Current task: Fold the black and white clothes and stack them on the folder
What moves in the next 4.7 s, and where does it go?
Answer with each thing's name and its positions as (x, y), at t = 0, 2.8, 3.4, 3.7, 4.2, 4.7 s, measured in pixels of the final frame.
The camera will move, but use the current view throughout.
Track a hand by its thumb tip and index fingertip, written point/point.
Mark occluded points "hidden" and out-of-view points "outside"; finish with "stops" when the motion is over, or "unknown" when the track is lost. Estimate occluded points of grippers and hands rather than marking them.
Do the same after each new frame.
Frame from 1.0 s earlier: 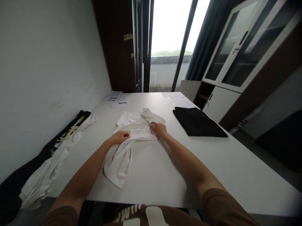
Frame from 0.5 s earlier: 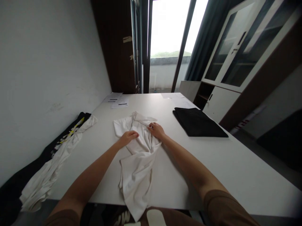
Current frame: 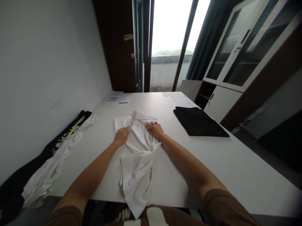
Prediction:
white T-shirt: (138, 148) (136, 133) (136, 131) (135, 133) (130, 139) (128, 146)
right hand: (148, 129)/(146, 125) (175, 113)/(177, 114) (143, 144)/(138, 140) (159, 148)/(156, 147) (170, 151)/(167, 152) (151, 169)/(151, 170)

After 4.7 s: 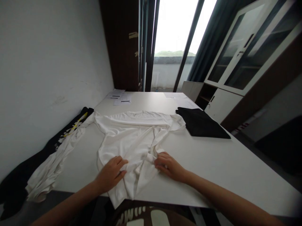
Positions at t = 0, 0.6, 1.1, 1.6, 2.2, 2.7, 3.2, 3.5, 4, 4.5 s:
white T-shirt: (132, 143) (136, 148) (139, 149) (144, 148) (143, 149) (142, 147) (141, 142) (142, 137) (140, 136) (139, 133)
left hand: (123, 170)/(128, 163) (109, 171)/(123, 161) (115, 161)/(123, 158) (130, 138)/(130, 135) (131, 124)/(129, 120) (135, 118)/(132, 114) unknown
right hand: (156, 166)/(156, 168) (181, 192)/(175, 187) (166, 164)/(162, 163) (190, 170)/(203, 178) (153, 127)/(152, 123) (150, 118)/(150, 114) (150, 113)/(151, 109) (150, 109)/(152, 107) (161, 111)/(162, 109) (172, 119)/(171, 118)

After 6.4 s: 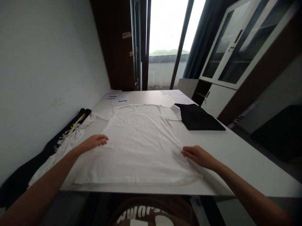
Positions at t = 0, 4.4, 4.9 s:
white T-shirt: (138, 138) (145, 136) (149, 135)
left hand: (106, 140)/(108, 141) (132, 110)/(131, 108) (147, 111)/(145, 108)

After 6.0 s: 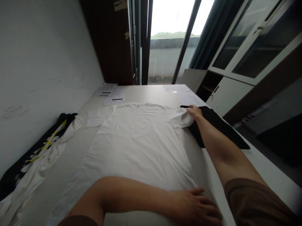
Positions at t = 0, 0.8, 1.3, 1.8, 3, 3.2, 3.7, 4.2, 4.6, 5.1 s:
white T-shirt: (138, 148) (134, 149) (129, 151) (124, 152) (125, 151) (126, 150) (127, 150) (123, 155) (121, 154) (122, 159)
left hand: outside (170, 210)/(179, 211) (157, 221)/(156, 220) outside (148, 212)/(157, 190) (148, 209)/(156, 184) (152, 198)/(157, 173) outside/(178, 225) outside outside

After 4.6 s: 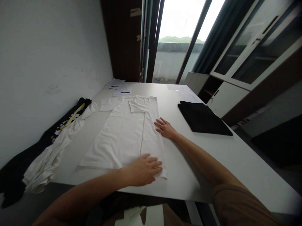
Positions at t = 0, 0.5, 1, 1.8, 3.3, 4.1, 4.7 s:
left hand: (156, 181)/(163, 171) (154, 175)/(154, 174) (137, 172)/(145, 163) (140, 179)/(146, 168) (92, 161)/(96, 157) (99, 146)/(100, 141) (101, 135)/(98, 130)
right hand: (156, 130)/(154, 123) (159, 140)/(156, 132) (157, 147)/(152, 138) (148, 161)/(142, 146) (122, 115)/(123, 113) (96, 110)/(101, 106) (105, 102)/(105, 102)

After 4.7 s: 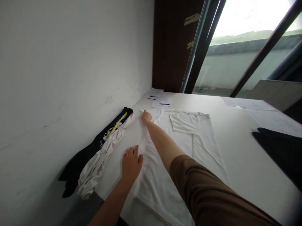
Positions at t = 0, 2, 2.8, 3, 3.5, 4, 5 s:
white T-shirt: (176, 156) (186, 166) (188, 165) (188, 164) (188, 160) (187, 156) (189, 159)
left hand: (140, 155)/(138, 147) (195, 221)/outside (206, 224)/(214, 210) outside/(217, 207) (208, 221)/(219, 206) (204, 211)/(215, 204) (200, 201)/(210, 191)
right hand: (145, 114)/(144, 113) (208, 123)/(206, 116) (208, 125)/(207, 123) (206, 124)/(207, 121) (179, 110)/(180, 107) (173, 110)/(174, 108) (195, 111)/(194, 109)

